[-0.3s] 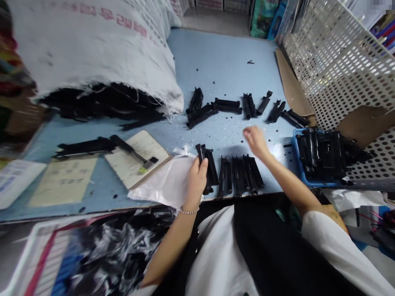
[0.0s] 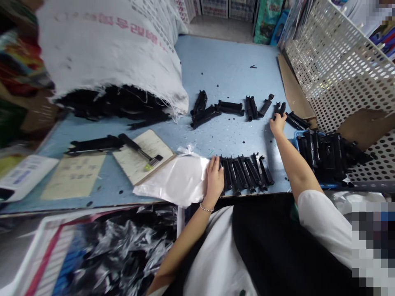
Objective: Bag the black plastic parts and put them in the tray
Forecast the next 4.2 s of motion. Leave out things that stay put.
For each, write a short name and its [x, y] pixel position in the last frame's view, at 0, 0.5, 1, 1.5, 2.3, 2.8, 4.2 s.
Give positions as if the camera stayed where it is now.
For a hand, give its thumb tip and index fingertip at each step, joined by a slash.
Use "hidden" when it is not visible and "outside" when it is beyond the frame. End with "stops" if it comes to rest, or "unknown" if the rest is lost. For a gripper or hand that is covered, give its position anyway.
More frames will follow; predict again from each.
black plastic part pair: [224, 173] hidden hidden hidden hidden [225, 162] [225, 162]
black plastic part pair: [279, 111] [222, 151] [216, 167] [211, 175] [206, 161] [183, 165] [61, 268]
black plastic part pair: [264, 170] [264, 170] [264, 170] [251, 166] [242, 169] stops
clear plastic bag: hidden hidden hidden hidden [180, 176] [175, 182] [97, 253]
left hand: [222, 167]/[218, 156] [231, 152]/[230, 146] [219, 156]/[227, 161] [205, 162]/[218, 168] [193, 175]/[195, 179] [174, 180]/[180, 177] [84, 260]/[83, 258]
right hand: [272, 114]/[274, 112] [234, 183]/[227, 174] [224, 163]/[226, 164] [248, 167]/[246, 159] [222, 175]/[222, 168] [200, 171]/[199, 173] [200, 189]/[191, 182]

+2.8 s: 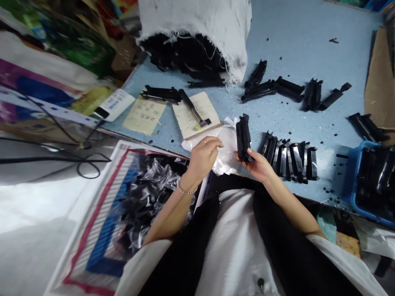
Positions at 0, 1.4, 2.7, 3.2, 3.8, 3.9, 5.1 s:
black plastic part pair: [268, 149] [268, 149] [268, 149] [262, 155] [260, 141] [259, 142] [259, 161]
black plastic part pair: [244, 138] [135, 182] hidden hidden hidden hidden hidden
clear plastic bag: [219, 150] [152, 181] hidden hidden hidden hidden hidden
left hand: [219, 148]/[225, 147] [145, 182]/[144, 180] [237, 153]/[234, 149] [219, 152]/[230, 147] [234, 155]/[234, 149] [234, 155]/[233, 149] [229, 152]/[233, 140]
right hand: [244, 148]/[241, 150] [235, 165]/[229, 155] [233, 149]/[239, 155] [265, 144]/[254, 144] [273, 135]/[259, 131] [266, 137]/[256, 132] [257, 168]/[255, 167]

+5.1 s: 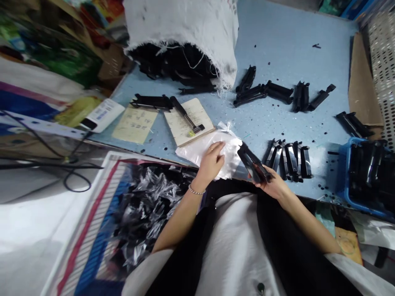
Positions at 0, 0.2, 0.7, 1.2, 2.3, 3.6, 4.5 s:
black plastic part pair: [275, 156] [275, 156] [275, 156] [273, 157] [243, 142] [223, 157] [146, 199]
black plastic part pair: [254, 164] [246, 164] [241, 160] [173, 195] hidden hidden hidden
clear plastic bag: [213, 153] [214, 153] [228, 155] [173, 191] hidden hidden hidden
clear plastic bag: hidden hidden hidden [212, 154] [212, 151] [221, 153] [161, 193]
left hand: [224, 156]/[228, 144] [221, 158]/[226, 143] [233, 171]/[247, 156] [182, 196]/[183, 192] [222, 155]/[225, 155] [229, 177]/[229, 170] [143, 199]/[154, 193]
right hand: [253, 171]/[250, 169] [250, 169]/[247, 168] [243, 165]/[242, 167] [261, 165]/[264, 161] [243, 149]/[240, 154] [233, 157]/[232, 150] [227, 168]/[221, 164]

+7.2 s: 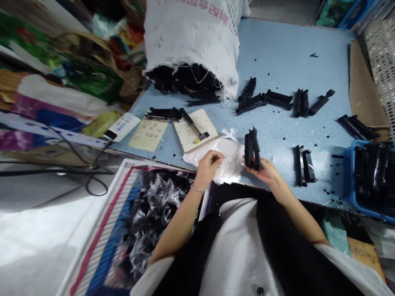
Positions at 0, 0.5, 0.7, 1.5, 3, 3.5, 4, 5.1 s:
black plastic part pair: [252, 150] [258, 151] [269, 163] [185, 194] hidden hidden hidden hidden
black plastic part pair: [304, 165] [304, 165] [304, 165] [304, 165] [240, 150] [236, 152] hidden [240, 162]
clear plastic bag: [217, 158] [217, 157] [218, 156] [187, 191] hidden hidden hidden hidden
clear plastic bag: hidden hidden hidden [218, 159] [215, 157] [216, 158] [216, 159] [226, 158]
left hand: [223, 159]/[223, 160] [226, 163]/[234, 162] [230, 165]/[236, 156] [191, 195]/[192, 190] [233, 164]/[229, 158] [230, 159]/[224, 161] [227, 157]/[223, 158] [229, 179]/[242, 159]
right hand: [254, 158]/[254, 161] [259, 160]/[258, 162] [265, 172]/[259, 175] [262, 173]/[257, 164] [240, 158]/[240, 159] [238, 161]/[238, 162] unknown

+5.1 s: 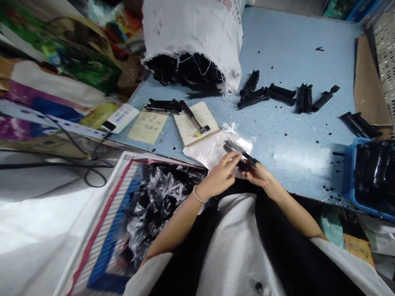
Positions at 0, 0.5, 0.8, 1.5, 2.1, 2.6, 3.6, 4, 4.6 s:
black plastic part pair: [241, 156] [222, 167] [161, 182] hidden hidden hidden hidden hidden hidden
black plastic part pair: [304, 99] [304, 99] [304, 99] [305, 97] [286, 152] [297, 156] [327, 164] stops
black plastic part with tab: [325, 99] [325, 99] [325, 99] [325, 99] [325, 99] [325, 99] [280, 136] [290, 144] [277, 159]
clear plastic bag: [227, 152] [221, 158] [172, 180] hidden hidden hidden hidden hidden hidden
left hand: [230, 173]/[243, 153] [220, 170]/[227, 164] [171, 184]/[173, 177] unknown
right hand: [241, 162]/[240, 164] [234, 162]/[229, 168] [232, 164]/[228, 155] [297, 110]/[302, 106] [290, 160]/[287, 158] [296, 152]/[285, 156] [299, 143]/[291, 140] [300, 127]/[292, 138] [322, 118]/[322, 116]

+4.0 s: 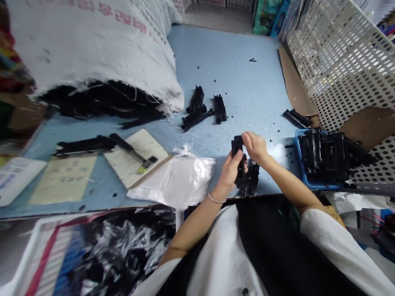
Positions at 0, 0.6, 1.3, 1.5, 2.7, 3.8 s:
black plastic part with tab: [238, 156] [236, 169] [243, 180] stops
black plastic part pair: [297, 119] [297, 119] [238, 149] [240, 151] [226, 159] [231, 176]
black plastic part pair: [220, 109] [220, 109] [220, 109] [220, 109] [220, 109] [214, 130]
left hand: [242, 150]/[242, 154] [235, 161]/[232, 155] [242, 148]/[239, 133] [244, 157]/[237, 139] [230, 167]/[222, 148] [213, 151]/[204, 141]
right hand: [244, 137]/[244, 146] [266, 120]/[267, 117] [242, 140]/[242, 135] [241, 139]/[243, 142] [231, 148]/[234, 155] [223, 133]/[222, 140]

